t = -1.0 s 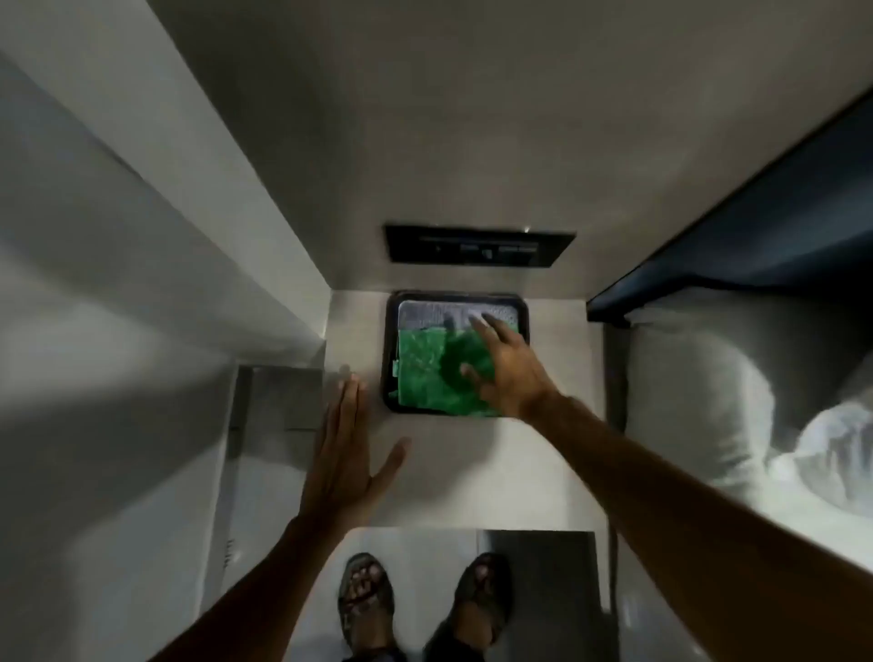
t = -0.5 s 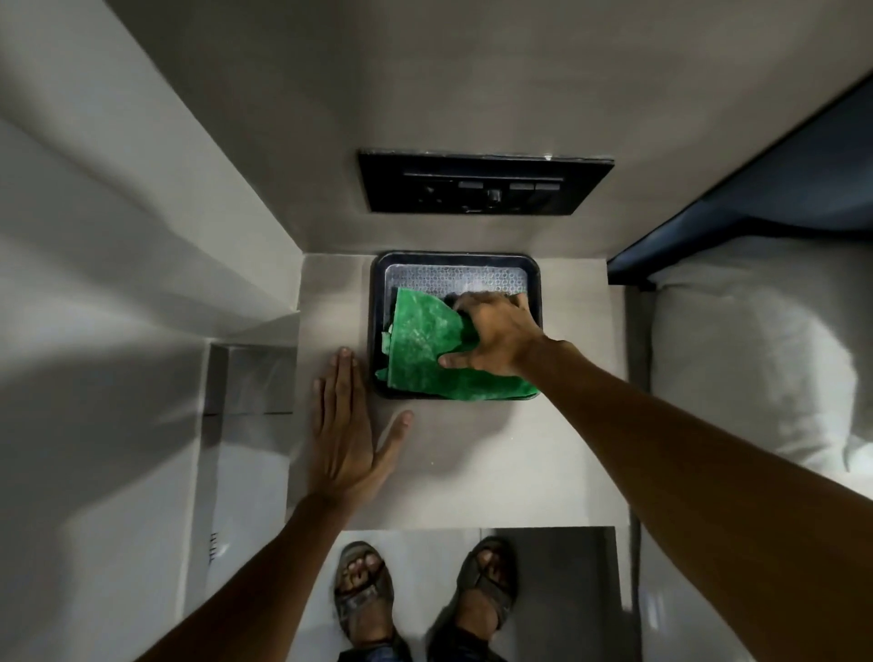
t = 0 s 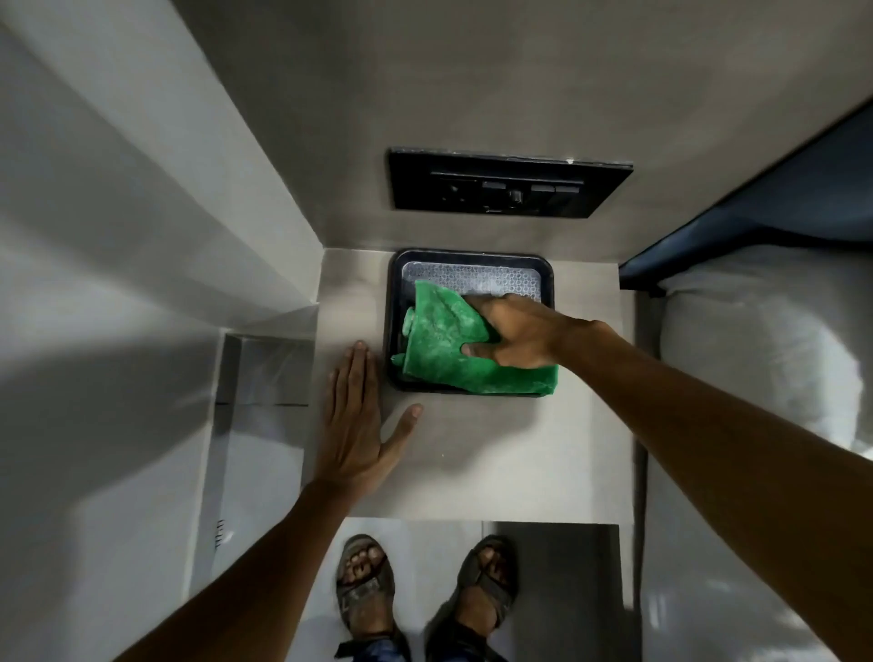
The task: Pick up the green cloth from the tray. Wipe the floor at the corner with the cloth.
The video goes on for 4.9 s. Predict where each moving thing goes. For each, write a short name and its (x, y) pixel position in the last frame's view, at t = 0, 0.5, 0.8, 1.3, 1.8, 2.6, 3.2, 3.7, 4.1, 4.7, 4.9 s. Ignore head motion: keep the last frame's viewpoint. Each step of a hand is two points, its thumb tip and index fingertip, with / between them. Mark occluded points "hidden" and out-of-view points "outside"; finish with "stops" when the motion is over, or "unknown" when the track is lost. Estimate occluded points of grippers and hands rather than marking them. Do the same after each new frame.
green cloth: (467, 345) (365, 352) (160, 450) (161, 523) (234, 547) (233, 534) (229, 539) (229, 534) (231, 560) (230, 563) (230, 534)
left hand: (414, 404)/(363, 351) (321, 439)/(268, 378) (223, 561)/(164, 517) (235, 619)/(192, 610) (260, 601)/(217, 611) (263, 631)/(223, 629) (263, 636)/(222, 629) (262, 635)/(222, 629) (263, 636)/(219, 634) (260, 640)/(212, 648) (259, 640)/(213, 648)
right hand: (461, 348)/(462, 294) (377, 364)/(400, 358) (195, 455)/(218, 434) (213, 520)/(184, 516) (259, 571)/(214, 552) (237, 567)/(223, 536) (244, 560)/(219, 541) (240, 560)/(217, 540) (245, 578)/(220, 563) (238, 602)/(217, 575) (240, 556)/(222, 534)

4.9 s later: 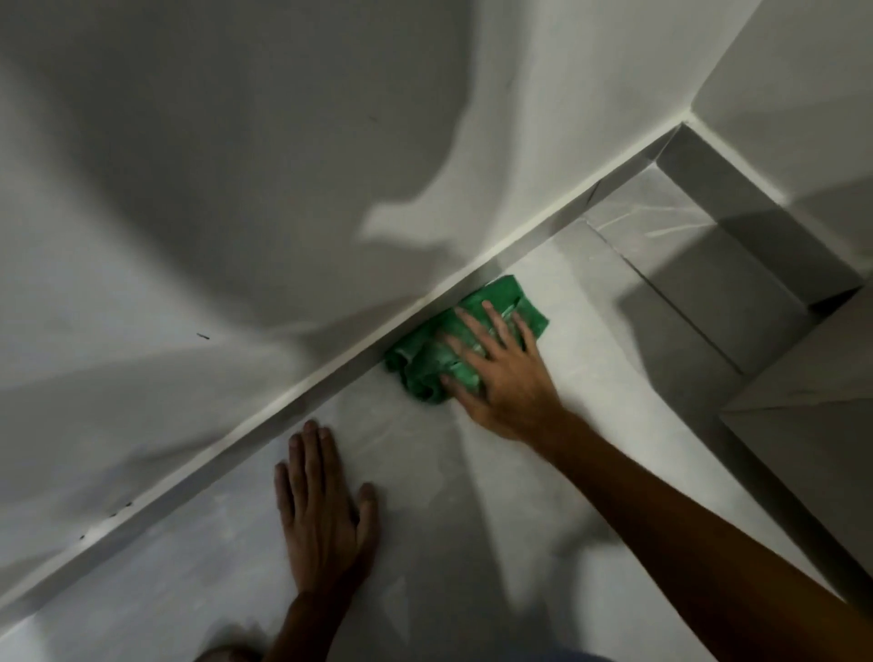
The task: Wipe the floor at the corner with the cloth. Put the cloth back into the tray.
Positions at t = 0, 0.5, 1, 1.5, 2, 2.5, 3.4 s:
green cloth: (464, 337) (416, 379) (496, 314) (435, 400) (492, 434) hidden hidden
left hand: (363, 486)/(319, 433) (353, 478)/(300, 441) (357, 478)/(299, 440) (350, 484)/(305, 442) (386, 497)/(334, 430) unknown
right hand: (448, 373)/(448, 329) (392, 431)/(391, 375) (461, 342)/(469, 309) (430, 438)/(413, 409) (512, 453)/(489, 437) unknown

